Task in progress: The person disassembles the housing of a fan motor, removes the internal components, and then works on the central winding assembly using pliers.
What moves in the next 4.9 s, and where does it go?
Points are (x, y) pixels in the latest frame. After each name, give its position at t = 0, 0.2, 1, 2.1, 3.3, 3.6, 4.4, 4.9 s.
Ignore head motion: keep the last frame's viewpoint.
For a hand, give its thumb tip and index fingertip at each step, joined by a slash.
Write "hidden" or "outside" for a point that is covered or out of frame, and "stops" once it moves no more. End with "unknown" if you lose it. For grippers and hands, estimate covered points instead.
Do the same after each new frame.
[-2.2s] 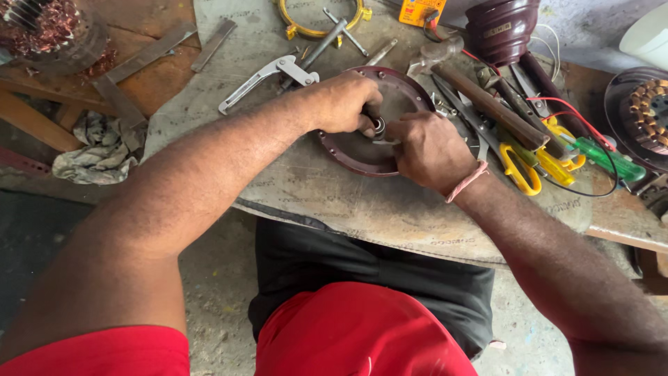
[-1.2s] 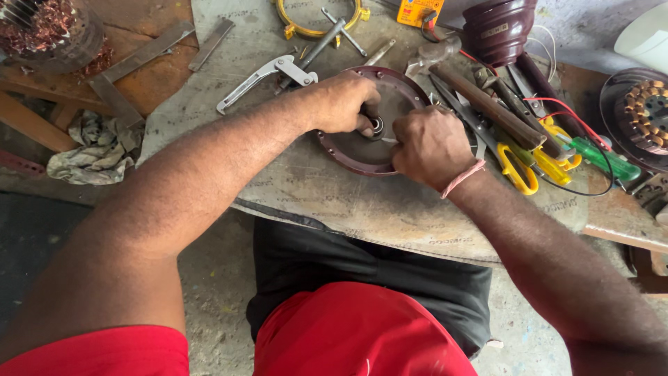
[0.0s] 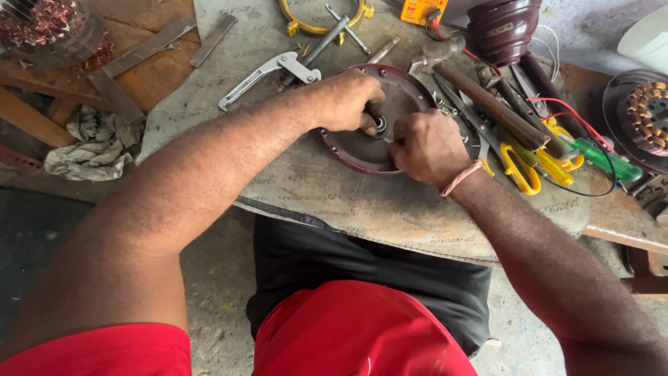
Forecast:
maroon fan motor cover with bearing: (378, 119) (377, 119) (377, 120) (374, 122) (370, 121) stops
small white glue tube: (390, 141) (389, 141) (394, 138) (448, 113) (448, 126) (450, 125) (461, 129) (473, 132)
left hand: (373, 134)/(373, 114) (372, 135)/(373, 115) (373, 136)/(374, 116) (369, 136)/(372, 116) (364, 134)/(373, 109) (365, 130)/(376, 108) (321, 94)/(316, 79) (398, 85)/(412, 86)
right hand: (394, 148)/(401, 143) (395, 148)/(401, 144) (403, 140)/(404, 139) (446, 121)/(449, 127) (445, 133)/(448, 137) (446, 133)/(448, 138) (456, 136)/(454, 139) (467, 139)/(467, 143)

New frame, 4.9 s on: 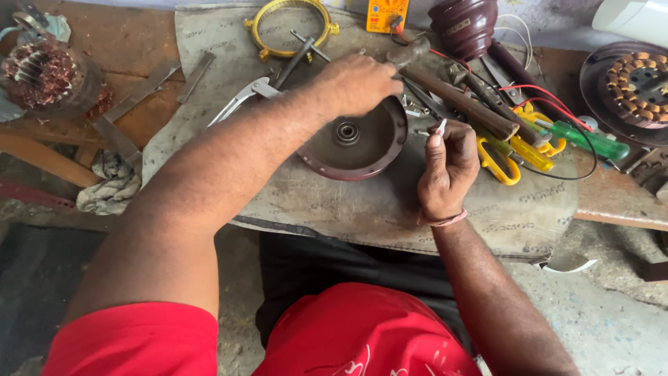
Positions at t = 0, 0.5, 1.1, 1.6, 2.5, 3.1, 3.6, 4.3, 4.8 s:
small white glue tube: (440, 128) (397, 131) (376, 142) (375, 142) (401, 122) (423, 105) (429, 140) (386, 142) (371, 147)
left hand: (372, 91)/(385, 90) (355, 144)/(350, 122) (355, 143)/(342, 127) (352, 141)/(344, 127) (348, 138)/(343, 127) (354, 141)/(348, 122) (321, 108)/(314, 92) (344, 142)/(340, 121) (351, 145)/(341, 125)
right hand: (435, 136)/(437, 139) (401, 141)/(406, 131) (387, 141)/(388, 138) (387, 143)/(389, 141) (383, 149)/(386, 146) (425, 114)/(429, 119) (432, 147)/(436, 151) (394, 147)/(397, 140) (380, 148)/(382, 147)

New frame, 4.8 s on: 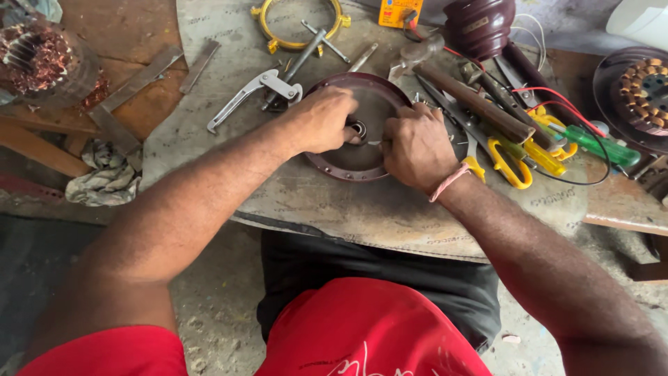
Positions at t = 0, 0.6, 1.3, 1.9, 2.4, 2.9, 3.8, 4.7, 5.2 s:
small white glue tube: (378, 143) (376, 145) (379, 136) (374, 120) (373, 122) (368, 118) (442, 139) (432, 151) (429, 149)
left hand: (357, 140)/(347, 118) (359, 138)/(350, 118) (359, 141)/(349, 122) (356, 139)/(346, 120) (356, 139)/(346, 120) (355, 139)/(346, 121) (359, 106)/(349, 87) (343, 170)/(338, 135) (352, 136)/(366, 118)
right hand: (387, 145)/(390, 143) (386, 149)/(388, 146) (388, 137)/(390, 135) (387, 120)/(378, 104) (389, 121)/(384, 112) (384, 120)/(377, 106) (447, 146)/(449, 147) (439, 158)/(435, 152) (436, 155)/(436, 153)

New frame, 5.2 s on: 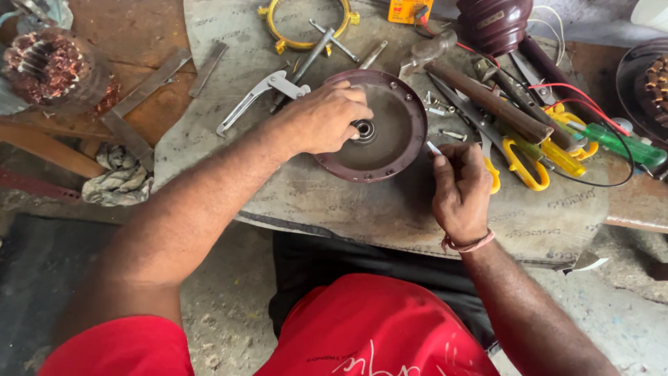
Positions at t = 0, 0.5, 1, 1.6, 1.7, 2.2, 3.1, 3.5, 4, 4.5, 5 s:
small white glue tube: (435, 150) (421, 146) (383, 145) (383, 144) (382, 146) (381, 144) (456, 163) (450, 173) (403, 173) (298, 65) (295, 62)
left hand: (356, 138)/(370, 119) (354, 138)/(364, 124) (355, 138)/(365, 119) (355, 137)/(363, 119) (354, 135)/(362, 119) (353, 134)/(363, 118) (351, 135)/(362, 119) (363, 114)/(369, 99) (401, 192)/(399, 184) (298, 77)/(299, 79) (288, 79)/(288, 69)
right hand: (442, 156)/(442, 155) (430, 152)/(432, 149) (392, 147)/(398, 142) (390, 150)/(399, 147) (387, 153)/(396, 149) (391, 151)/(397, 146) (454, 178)/(459, 177) (443, 192)/(465, 183) (400, 196)/(430, 189) (434, 174)/(446, 163) (433, 175)/(443, 161)

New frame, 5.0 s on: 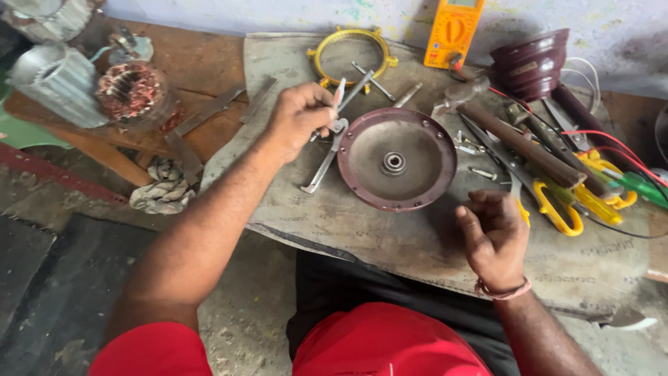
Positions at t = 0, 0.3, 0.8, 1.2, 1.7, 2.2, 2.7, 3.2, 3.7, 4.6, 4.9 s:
small white glue tube: (338, 97) (267, 67) (268, 75) (269, 83) stops
left hand: (330, 111)/(331, 103) (258, 74)/(259, 69) (295, 77)/(290, 71) (373, 157)/(378, 141) (391, 169)/(388, 149) (391, 170)/(387, 153) (393, 172)/(383, 152) (391, 172)/(381, 154) (392, 171)/(391, 146) (383, 173)/(392, 153) (383, 172)/(394, 152)
right hand: (462, 210)/(474, 198) (459, 211)/(470, 200) (502, 154)/(521, 135) (499, 142)/(505, 125) (492, 145)/(508, 122) (478, 143)/(495, 121) (448, 193)/(459, 175) stops

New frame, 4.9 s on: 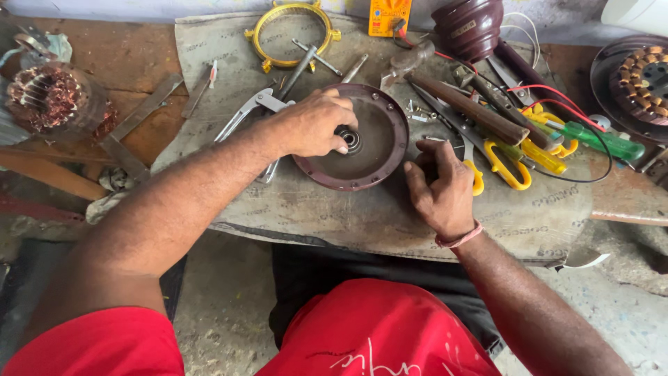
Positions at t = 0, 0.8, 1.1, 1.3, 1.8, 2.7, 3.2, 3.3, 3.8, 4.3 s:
maroon fan motor cover with bearing: (350, 137) (351, 138) (349, 134) (350, 135) (347, 132) (342, 131) (347, 137) (344, 136) (259, 71) (139, 31)
wooden-handled claw hammer: (460, 102) (460, 102) (435, 77) (431, 60) (385, 130) (398, 130) (416, 133) (416, 133) (337, 46) (169, 10)
left hand: (345, 152)/(353, 130) (346, 155)/(346, 135) (347, 149)/(348, 129) (344, 134)/(342, 108) (312, 119)/(309, 106) (296, 164)/(286, 159) (315, 166)/(321, 155) (314, 165)/(319, 154) (226, 107)/(232, 97) (124, 62)/(123, 61)
right hand: (410, 164)/(420, 145) (443, 108)/(454, 89) (445, 82)/(436, 72) (454, 60)/(447, 48) (405, 140)/(394, 120) (423, 158)/(423, 143) (398, 202)/(401, 192) (400, 202)/(403, 191) stops

